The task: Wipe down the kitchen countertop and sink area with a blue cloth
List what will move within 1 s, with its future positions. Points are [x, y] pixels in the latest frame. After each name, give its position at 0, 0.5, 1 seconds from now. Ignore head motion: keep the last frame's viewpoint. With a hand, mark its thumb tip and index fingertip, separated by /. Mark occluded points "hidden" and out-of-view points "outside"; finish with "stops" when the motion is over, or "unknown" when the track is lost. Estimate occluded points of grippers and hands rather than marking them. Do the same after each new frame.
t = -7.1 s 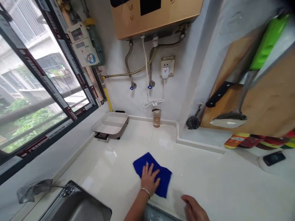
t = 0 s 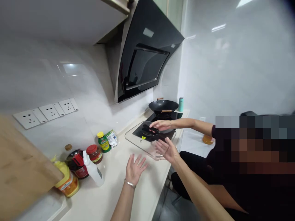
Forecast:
square glass lid with black handle: [150, 137] [135, 154] hidden
left hand: [132, 155]/[135, 153] [134, 169]/[126, 162] outside
right hand: [167, 138]/[162, 140] [166, 162]/[166, 155] outside

